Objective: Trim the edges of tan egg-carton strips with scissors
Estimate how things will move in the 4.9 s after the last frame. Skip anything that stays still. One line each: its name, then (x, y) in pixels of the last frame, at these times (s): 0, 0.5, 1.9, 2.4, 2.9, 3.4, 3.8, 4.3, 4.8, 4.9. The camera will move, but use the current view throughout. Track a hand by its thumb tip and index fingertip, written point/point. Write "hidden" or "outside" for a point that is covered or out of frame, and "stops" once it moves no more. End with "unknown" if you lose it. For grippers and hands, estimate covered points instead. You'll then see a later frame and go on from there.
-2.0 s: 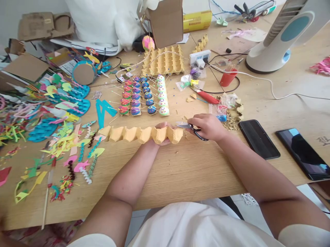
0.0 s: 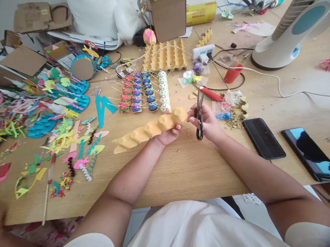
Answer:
tan egg-carton strip: (151, 130) (154, 137) (134, 104) (135, 103) (135, 102) (135, 102) (135, 101) (136, 100) stops
black-handled scissors: (199, 114) (201, 111) (190, 117) stops
left hand: (170, 111)/(177, 113) (170, 110)/(185, 113) (170, 107)/(169, 109) (172, 107)/(170, 108) stops
right hand: (188, 119)/(191, 110) (191, 117)/(194, 109) (185, 125)/(187, 115) (183, 126)/(186, 115) (183, 125)/(186, 114) stops

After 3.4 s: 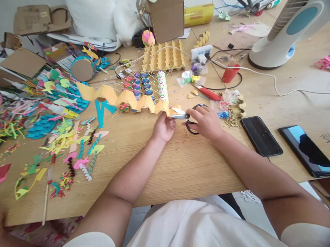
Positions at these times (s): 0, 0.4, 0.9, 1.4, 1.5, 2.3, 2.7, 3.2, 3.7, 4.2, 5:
tan egg-carton strip: (134, 102) (134, 101) (136, 100) (136, 99) (137, 99) (137, 95) (138, 95) (137, 93) (141, 89) (141, 83) (146, 77)
black-handled scissors: (187, 117) (187, 116) (187, 116) (187, 116) (187, 116) (187, 115) (187, 115) (195, 114) (189, 118) stops
right hand: (183, 123)/(185, 113) (182, 123)/(185, 113) (182, 123)/(185, 114) (183, 122)/(185, 114) (183, 122)/(185, 113) (183, 121)/(186, 113) (184, 120)/(186, 113) (188, 116)/(191, 106) (185, 123)/(185, 113) stops

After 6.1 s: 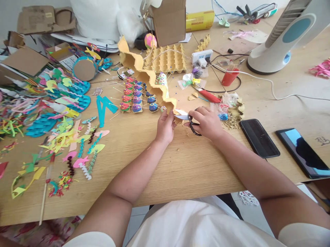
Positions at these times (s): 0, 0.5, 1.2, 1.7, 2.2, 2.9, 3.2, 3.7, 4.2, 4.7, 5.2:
tan egg-carton strip: (152, 78) (154, 77) (145, 80) (139, 82) (143, 83) (147, 84) (141, 86) (136, 92) (136, 91) (135, 94) (133, 95)

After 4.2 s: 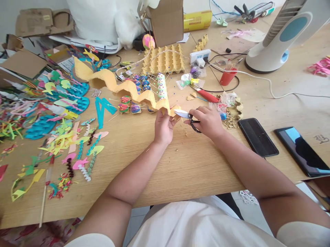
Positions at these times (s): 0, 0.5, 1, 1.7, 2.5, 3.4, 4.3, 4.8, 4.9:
tan egg-carton strip: (134, 92) (132, 95) (131, 96) (132, 96) (131, 105) (133, 115) stops
left hand: (170, 110)/(169, 108) (170, 110)/(170, 109) (170, 109)/(170, 108) (171, 110)/(170, 110) (170, 109)/(171, 105) (171, 108)/(171, 104) (171, 108)/(170, 99) (170, 107)/(169, 101) (170, 108)/(169, 102)
right hand: (184, 122)/(188, 114) (183, 123)/(187, 113) (184, 122)/(188, 113) (185, 119)/(190, 111) (185, 121)/(188, 113) (185, 120)/(190, 112) (187, 118)/(191, 110) stops

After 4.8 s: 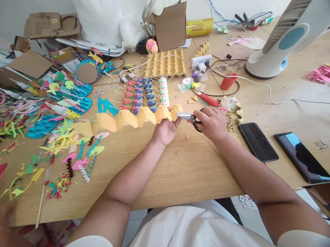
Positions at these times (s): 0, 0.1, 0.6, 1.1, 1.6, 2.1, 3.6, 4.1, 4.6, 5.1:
tan egg-carton strip: (134, 118) (134, 118) (134, 116) (132, 112) (129, 108) (131, 106) (133, 106) (134, 105) (134, 104) (134, 102)

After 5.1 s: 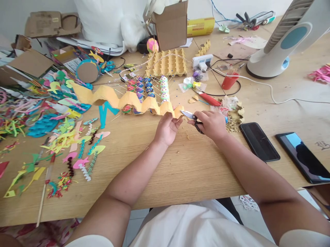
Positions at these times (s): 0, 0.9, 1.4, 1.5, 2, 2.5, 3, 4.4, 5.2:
tan egg-carton strip: (136, 102) (140, 116) (141, 117) (137, 101) (152, 76) (157, 76) (158, 77) (161, 77) (170, 77)
black-handled scissors: (194, 119) (202, 117) (205, 115) (201, 123) (193, 122) (191, 123) (191, 123) (200, 117) (202, 119)
left hand: (173, 109)/(173, 105) (181, 116)/(174, 107) (182, 118)/(177, 109) (179, 115)/(177, 111) (173, 112)/(177, 112) (172, 111)/(177, 112) (172, 111)/(177, 111) (173, 112)/(178, 113) (178, 115)/(179, 113)
right hand: (188, 122)/(195, 118) (190, 120)/(195, 111) (192, 114)/(197, 110) (189, 119)/(194, 113) (187, 126)/(190, 119) (185, 128)/(189, 120) (185, 128)/(189, 120) (189, 121)/(194, 117) (190, 120)/(194, 114)

